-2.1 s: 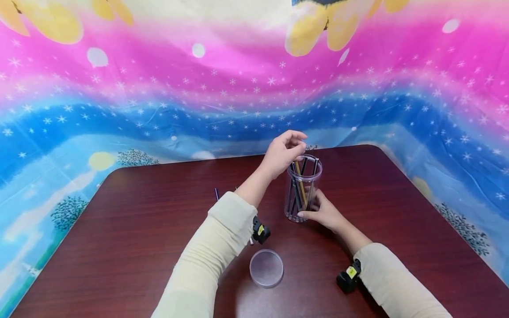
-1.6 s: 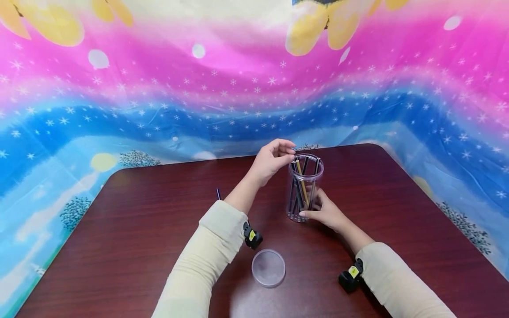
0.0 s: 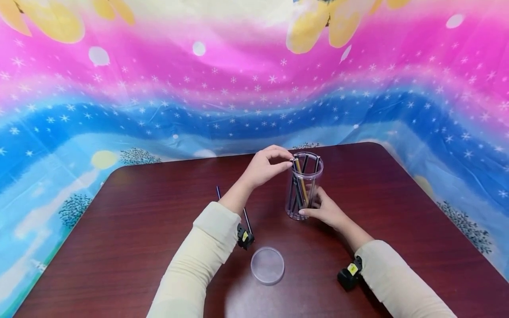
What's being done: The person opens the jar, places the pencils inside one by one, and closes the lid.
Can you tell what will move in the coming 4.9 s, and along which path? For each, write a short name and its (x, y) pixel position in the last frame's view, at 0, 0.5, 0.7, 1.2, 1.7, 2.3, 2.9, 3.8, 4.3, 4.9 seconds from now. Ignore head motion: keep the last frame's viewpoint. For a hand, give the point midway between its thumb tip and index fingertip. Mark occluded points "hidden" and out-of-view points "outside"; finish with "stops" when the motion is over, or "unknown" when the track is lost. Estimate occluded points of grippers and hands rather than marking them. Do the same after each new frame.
dark pencil: hidden (298, 187) (297, 186) (298, 174) (299, 168) (304, 162) (301, 162) (306, 173) hidden hidden
left hand: (295, 162) (299, 165) (301, 162) (304, 142) (306, 133) (302, 125) (299, 123) (311, 141) (293, 141) (262, 164)

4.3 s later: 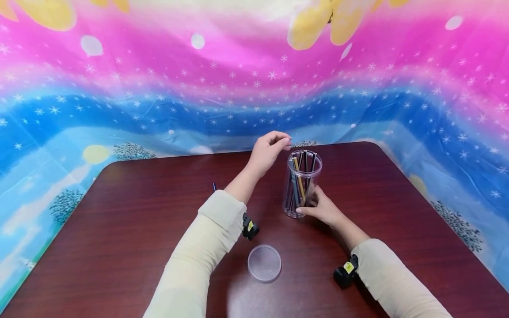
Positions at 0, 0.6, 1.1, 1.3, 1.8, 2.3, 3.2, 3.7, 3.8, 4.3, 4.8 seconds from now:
blue patterned pencil: (215, 187) (215, 187) (215, 187) (215, 187) (215, 187) (219, 212) (207, 210) (224, 195) (228, 190) (246, 155) (266, 133)
left hand: (293, 139) (261, 162) (237, 179) (230, 185) (217, 194) (218, 198) (214, 196) (225, 176) (228, 171) (239, 134) (253, 115)

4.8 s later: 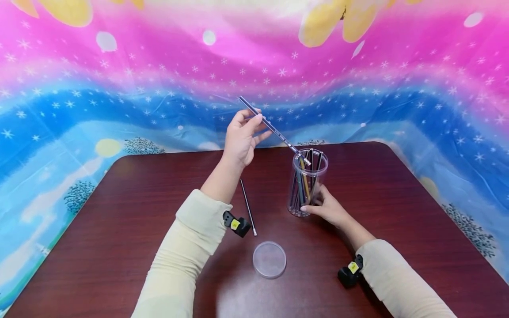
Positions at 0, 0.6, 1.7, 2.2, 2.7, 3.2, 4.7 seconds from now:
blue patterned pencil: (275, 131) (292, 132) (308, 149) (309, 165) (309, 177) hidden hidden
left hand: (262, 112) (288, 115) (313, 131) (314, 140) (313, 142) (314, 142) (256, 177)

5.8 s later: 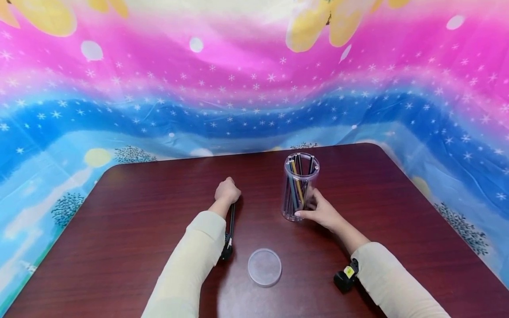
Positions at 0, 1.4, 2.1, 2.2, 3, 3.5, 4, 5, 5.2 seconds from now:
black striped pencil: (232, 216) (266, 179) (277, 136) (278, 133) (298, 146) (304, 161) (309, 183) (298, 182) (297, 182)
left hand: (237, 189) (243, 131) (243, 100) (245, 98) (289, 112) (307, 133) (322, 160) (320, 161) (317, 160)

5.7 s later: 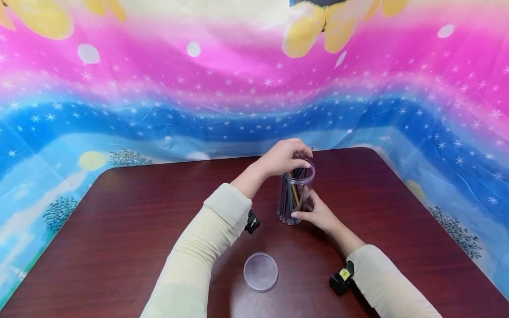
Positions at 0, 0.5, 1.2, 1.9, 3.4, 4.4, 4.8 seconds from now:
round clear plastic lid: (261, 271) (261, 271) (261, 271) (261, 271) (261, 273) (263, 199) (274, 173)
left hand: (314, 163) (297, 148) (263, 173) (252, 230) (268, 276) (269, 199) (280, 172)

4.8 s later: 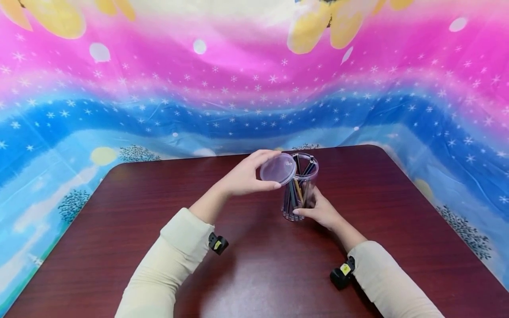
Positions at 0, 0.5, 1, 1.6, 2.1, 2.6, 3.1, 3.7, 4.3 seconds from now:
round clear plastic lid: (278, 170) (293, 161) (303, 163) stops
left hand: (283, 169) (300, 159) (309, 161) (308, 163) (311, 164) stops

